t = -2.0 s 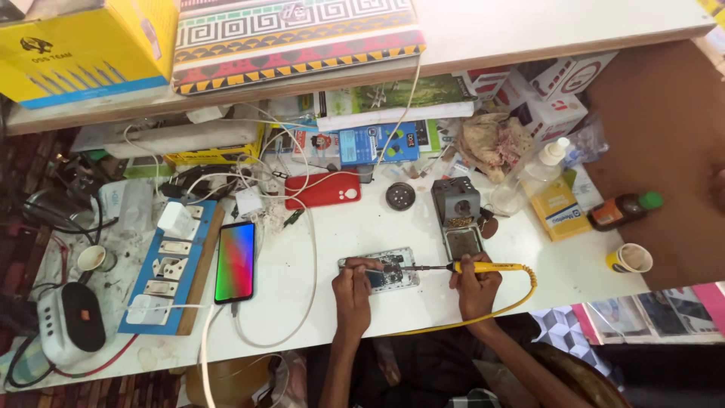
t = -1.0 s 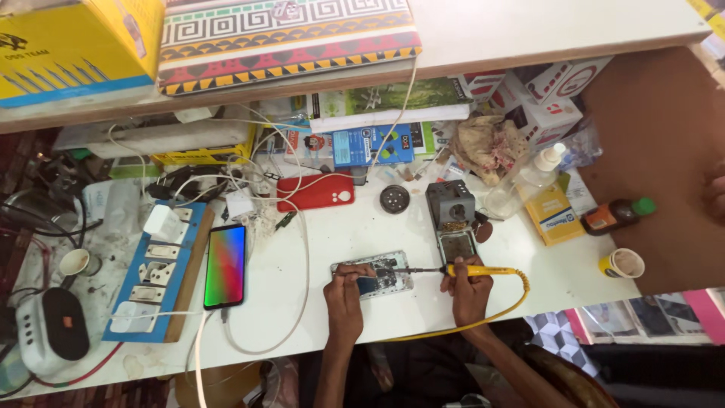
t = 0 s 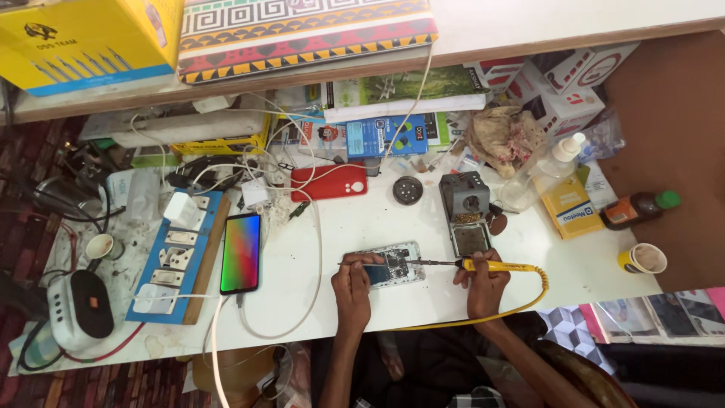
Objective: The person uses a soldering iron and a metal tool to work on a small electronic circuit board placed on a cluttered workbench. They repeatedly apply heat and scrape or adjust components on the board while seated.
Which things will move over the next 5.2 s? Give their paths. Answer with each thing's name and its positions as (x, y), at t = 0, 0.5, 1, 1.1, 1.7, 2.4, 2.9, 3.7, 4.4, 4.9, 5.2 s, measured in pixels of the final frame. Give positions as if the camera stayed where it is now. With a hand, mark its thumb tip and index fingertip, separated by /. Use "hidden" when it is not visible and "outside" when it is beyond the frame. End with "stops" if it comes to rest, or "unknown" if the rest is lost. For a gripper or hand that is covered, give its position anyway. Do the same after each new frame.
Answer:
opened phone with exposed circuit board: (384, 265) (384, 265) (384, 265) (384, 265) (392, 272) (394, 268) (404, 271) stops
left hand: (358, 260)/(372, 263) (359, 261)/(373, 265) (356, 261)/(370, 264) (355, 259)/(369, 262) (364, 248)/(378, 264) (396, 275)/(353, 266) (389, 278)/(383, 289) (367, 256)/(378, 260) (362, 256)/(379, 257) stops

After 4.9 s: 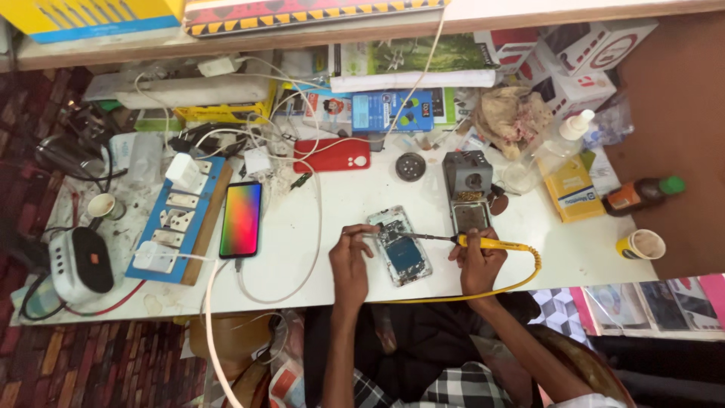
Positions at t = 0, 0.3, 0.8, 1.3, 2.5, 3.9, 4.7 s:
thin metal tweezers: (365, 233) (365, 232) (360, 230) (354, 223) (351, 219) (361, 236) hidden
left hand: (356, 232)/(372, 229) (357, 230)/(371, 229) (339, 227)/(358, 221) (344, 219)/(362, 214) (345, 216)/(362, 213) (358, 231)/(376, 235) (417, 293)/(437, 300)
right hand: (472, 228)/(471, 242) (471, 230)/(471, 245) (471, 231)/(470, 245) (475, 238)/(475, 248) (477, 238)/(478, 255) (470, 234)/(470, 248) (468, 237)/(469, 251)

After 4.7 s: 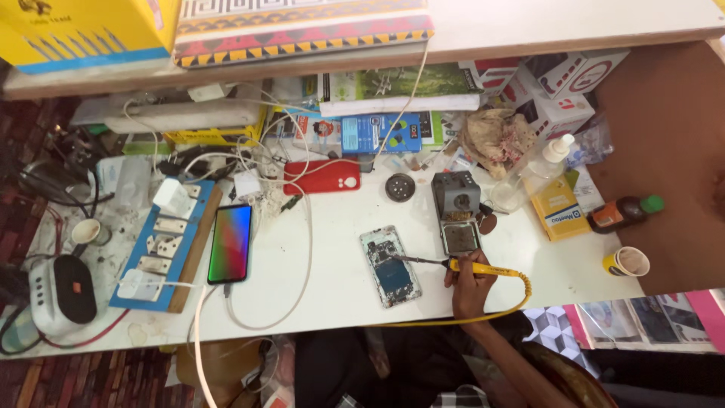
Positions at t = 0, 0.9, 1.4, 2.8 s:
left hand: (414, 314)/(434, 321) (476, 349)/(464, 333) (412, 287)/(372, 276) (401, 294)/(374, 272)

